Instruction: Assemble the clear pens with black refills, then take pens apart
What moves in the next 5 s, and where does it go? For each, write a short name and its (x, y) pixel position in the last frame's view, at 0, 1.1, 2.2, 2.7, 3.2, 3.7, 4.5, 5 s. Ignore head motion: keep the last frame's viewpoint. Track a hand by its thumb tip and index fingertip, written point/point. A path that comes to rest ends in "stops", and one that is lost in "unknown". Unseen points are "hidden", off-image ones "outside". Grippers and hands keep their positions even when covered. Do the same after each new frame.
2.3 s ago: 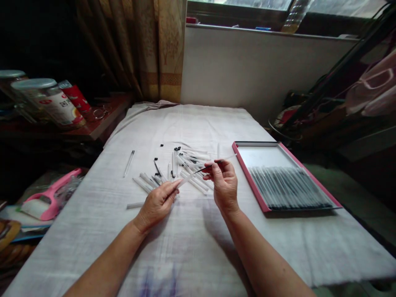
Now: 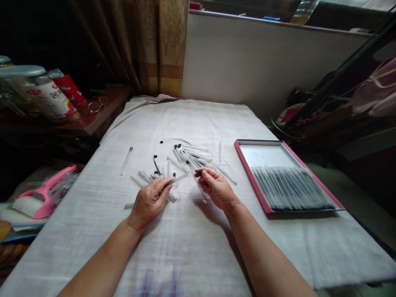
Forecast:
clear pen barrel: (173, 181) (179, 184) stops
black pen end plug: (197, 174) (191, 180) (192, 182) (193, 182) (195, 185) (194, 185) (194, 182) (192, 184)
left hand: (170, 187)/(175, 179) (171, 191)/(178, 181) (173, 191)/(178, 184) stops
right hand: (202, 171)/(196, 172) (193, 181)/(187, 180) (193, 184)/(191, 181) (194, 186)/(191, 182) (195, 181)/(197, 194) (194, 182)/(197, 194) (194, 185)/(192, 182) (193, 185)/(191, 183)

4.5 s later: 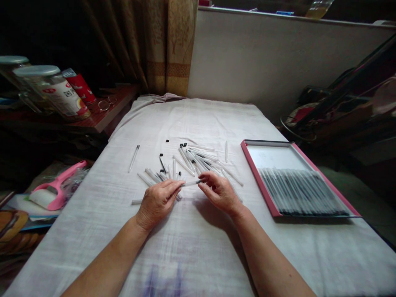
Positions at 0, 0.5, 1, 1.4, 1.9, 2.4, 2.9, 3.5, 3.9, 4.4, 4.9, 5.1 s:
clear pen barrel: (187, 184) (186, 184) (177, 168) (159, 174) (177, 181) (185, 186) (182, 184) (189, 188) (190, 190) (190, 189) (198, 181) (232, 175)
black pen end plug: (200, 181) (198, 183) (195, 176) hidden hidden hidden hidden hidden hidden hidden hidden (214, 190)
clear pen cap: hidden hidden hidden hidden (201, 174) (211, 175) (208, 180) (204, 184) (202, 188) (201, 188) (212, 172) (249, 162)
left hand: (179, 190)/(186, 182) (180, 190)/(186, 183) (174, 178)/(176, 175) (163, 171)/(168, 173) (177, 185)/(181, 177) (184, 193)/(189, 184) (181, 191)/(187, 182) (183, 194)/(189, 185) (184, 196)/(190, 189) (185, 196)/(190, 188) (190, 193)/(193, 183) (187, 193)/(191, 183)
right hand: (200, 184)/(198, 181) (199, 184)/(197, 182) (196, 178)/(197, 176) (187, 187)/(180, 181) (200, 174)/(196, 169) (210, 172)/(211, 173) (209, 182)/(208, 177) (207, 184)/(202, 182) (201, 190)/(198, 187) (201, 189)/(198, 187) (209, 176)/(208, 175) (249, 159)/(245, 160)

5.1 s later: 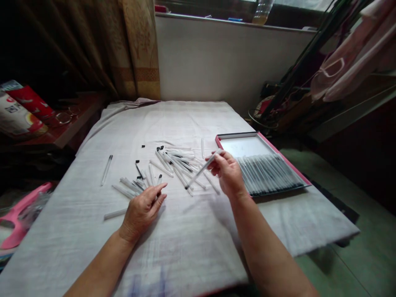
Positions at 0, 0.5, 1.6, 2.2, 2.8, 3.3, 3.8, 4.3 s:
clear pen barrel: (203, 148) (203, 148) (203, 146) (162, 174) (109, 173) (122, 174) (147, 185) (148, 189)
black ink refill: (139, 172) (139, 172) (139, 172) (139, 172) (139, 170) (144, 154) (183, 161) (177, 166)
left hand: (164, 196)/(167, 185) (162, 196)/(165, 186) (153, 191)/(157, 184) (148, 187)/(152, 180) (108, 175)/(118, 177) (122, 177)/(130, 176) (149, 187)/(153, 181) (151, 189)/(154, 183)

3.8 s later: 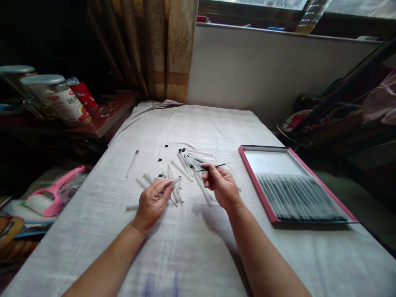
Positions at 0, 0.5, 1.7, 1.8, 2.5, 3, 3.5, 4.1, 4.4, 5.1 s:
clear pen barrel: (170, 184) (171, 189) (165, 182) (168, 185) (183, 189) (185, 190) stops
black ink refill: (212, 167) (205, 172) hidden hidden hidden hidden hidden hidden hidden hidden
black pen end plug: (180, 177) (180, 177) (178, 173) (188, 175) (196, 186) (194, 190) stops
left hand: (173, 187)/(176, 182) (175, 189)/(178, 184) (169, 185)/(172, 179) (172, 188)/(175, 180) (180, 196)/(185, 188) stops
right hand: (209, 165)/(202, 168) (195, 171)/(187, 177) (179, 175)/(176, 176) (185, 175)/(185, 177) (197, 187)/(195, 185) (193, 191)/(191, 189) (195, 190)/(194, 196) (195, 194)/(193, 192) (196, 191)/(196, 197) (195, 193)/(194, 193)

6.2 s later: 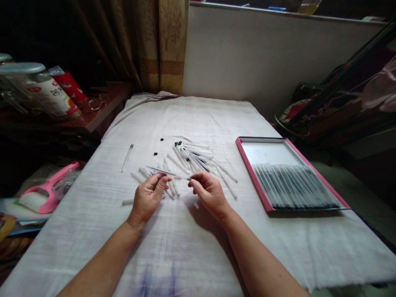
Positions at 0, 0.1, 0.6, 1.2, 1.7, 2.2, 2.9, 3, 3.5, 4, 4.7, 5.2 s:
clear pen barrel: (168, 172) (160, 176) (158, 172) (176, 185) (183, 187) (184, 189) (186, 188) (187, 187) (221, 177) (285, 178) hidden hidden
black pen end plug: (189, 179) (182, 185) hidden hidden hidden hidden hidden hidden (202, 193) hidden hidden hidden
clear pen cap: (177, 177) (177, 177) (179, 176) (197, 181) (198, 185) (196, 188) (198, 187) (199, 185) (238, 162) hidden hidden hidden
clear pen barrel: (228, 174) (228, 174) (228, 174) (228, 174) (228, 174) (228, 174) (228, 174) (228, 174) (228, 174) (228, 174) (228, 174) (227, 161)
left hand: (168, 178)/(170, 176) (161, 173)/(166, 173) (164, 175)/(167, 169) (176, 189)/(183, 179) (177, 193)/(185, 183) (179, 196)/(185, 188) (181, 196)/(189, 187) (182, 194)/(189, 185) (182, 191)/(187, 180) (174, 186)/(176, 193) (174, 186)/(176, 191) (173, 186)/(175, 187)
right hand: (191, 181)/(189, 181) (184, 187)/(182, 187) (182, 177)/(181, 177) (197, 184)/(196, 185) (197, 185)/(193, 183) (195, 190)/(191, 188) (195, 188)/(193, 189) (195, 186)/(193, 184) (239, 158)/(232, 158) (274, 158)/(269, 155) (262, 156)/(256, 154) (231, 170)/(230, 168)

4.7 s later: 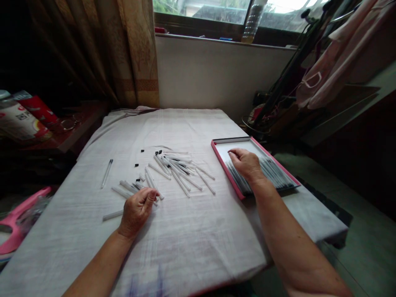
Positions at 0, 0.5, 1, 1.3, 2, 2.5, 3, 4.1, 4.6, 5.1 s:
clear pen barrel: (206, 173) (204, 163) (160, 187) (126, 173) (138, 176) (141, 177) (142, 184) (120, 173) (127, 173) (150, 183)
black ink refill: hidden hidden hidden hidden (150, 189) (169, 175) (176, 173) (120, 176) (126, 176) (148, 185)
black pen end plug: (138, 180) (138, 180) (138, 180) (138, 180) (138, 180) (138, 180) (138, 180) (138, 180) (155, 178) (175, 176)
left hand: (154, 192)/(158, 197) (154, 192)/(157, 193) (154, 193)/(156, 185) (127, 180)/(127, 177) (136, 184)/(137, 180) (137, 184)/(140, 181) (143, 186)/(145, 183) (121, 180)/(123, 176) (126, 181)/(127, 177) (147, 189)/(150, 183)
right hand: (230, 154)/(227, 153) (208, 170)/(208, 169) (168, 185)/(164, 183) (158, 193)/(156, 194) (161, 191)/(161, 193) (173, 185)/(169, 182) (192, 166)/(187, 167) (140, 176)/(140, 176) (139, 173)/(139, 172) (174, 173)/(174, 176)

